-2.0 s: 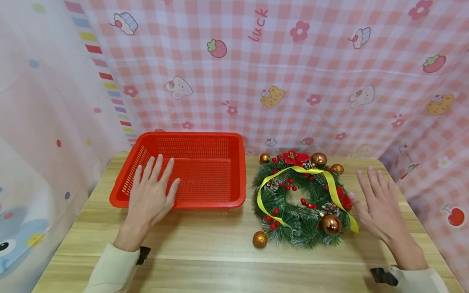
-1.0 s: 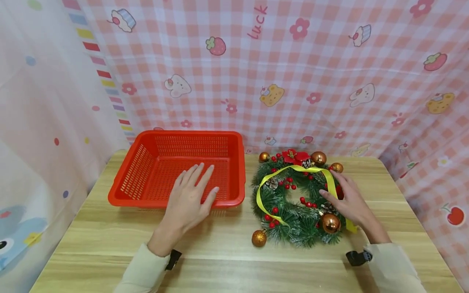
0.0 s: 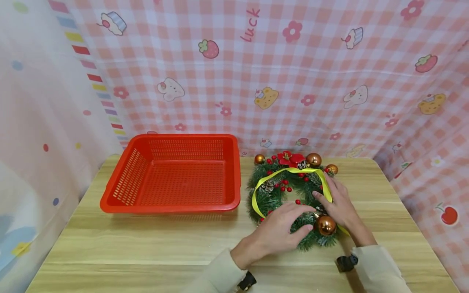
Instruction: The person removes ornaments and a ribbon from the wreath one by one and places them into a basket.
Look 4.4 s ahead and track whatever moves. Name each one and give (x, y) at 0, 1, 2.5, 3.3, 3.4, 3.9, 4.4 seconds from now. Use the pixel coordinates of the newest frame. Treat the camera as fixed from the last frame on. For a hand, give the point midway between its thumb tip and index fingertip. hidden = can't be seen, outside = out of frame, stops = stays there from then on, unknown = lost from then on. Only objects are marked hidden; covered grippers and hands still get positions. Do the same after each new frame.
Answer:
large shiny copper ball ornament: (326, 225) (327, 224) (299, 191) (293, 193) (292, 194) (286, 190) (262, 181)
left hand: (309, 214) (326, 217) (294, 183) (287, 180) (287, 181) (281, 178) (260, 172)

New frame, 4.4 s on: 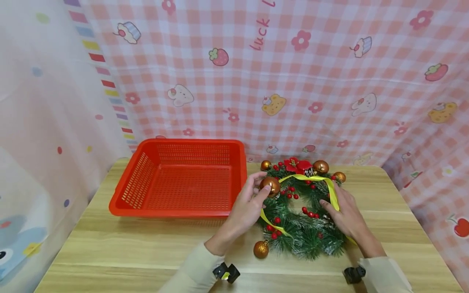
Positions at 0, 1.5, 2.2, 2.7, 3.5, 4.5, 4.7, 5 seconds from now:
large shiny copper ball ornament: (270, 187) (200, 173) (199, 206) stops
left hand: (267, 177) (196, 170) (199, 172) (204, 173) (254, 223) (265, 241) (265, 237) (265, 231)

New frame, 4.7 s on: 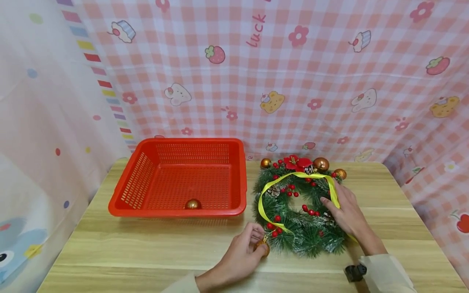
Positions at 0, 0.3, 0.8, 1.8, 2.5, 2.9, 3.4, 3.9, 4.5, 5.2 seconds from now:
textured gold ball ornament: (262, 248) (262, 246) (260, 243) (263, 243) (263, 241) (260, 234) (251, 222) (236, 207) (207, 189) (187, 180)
left hand: (265, 235) (265, 230) (269, 228) (273, 228) (274, 226) (271, 218) (262, 207) (248, 193) (220, 175) (199, 166)

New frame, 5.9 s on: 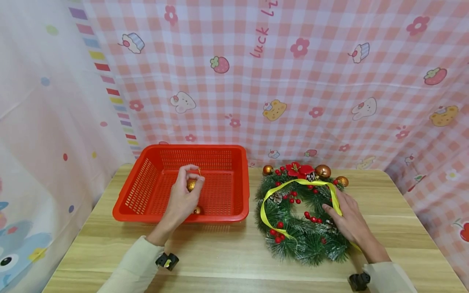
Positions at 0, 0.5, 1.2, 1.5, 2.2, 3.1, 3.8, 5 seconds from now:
textured gold ball ornament: (192, 186) (208, 205) stops
small gold ball ornament: (267, 171) (267, 171) (267, 171) (267, 171) (267, 171) (267, 171) (253, 187) (252, 199)
left hand: (202, 172) (210, 174) (241, 187) (247, 192) stops

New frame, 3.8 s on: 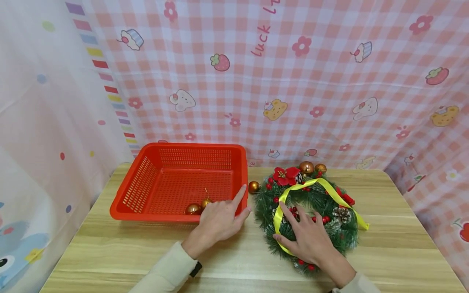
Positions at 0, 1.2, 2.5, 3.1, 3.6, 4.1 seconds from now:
small gold ball ornament: (254, 187) (252, 199) (251, 213) (258, 236) (262, 239) (262, 239)
right hand: (273, 215) (272, 200) (274, 206) (282, 218) (308, 203) (324, 196)

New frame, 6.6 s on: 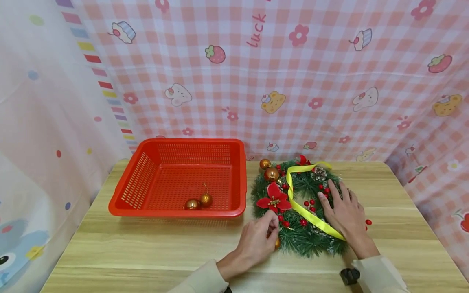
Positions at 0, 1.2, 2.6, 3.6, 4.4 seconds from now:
small gold ball ornament: (276, 243) hidden hidden (265, 230) (242, 208)
left hand: (274, 225) (281, 214) (291, 223) (279, 219) (260, 194)

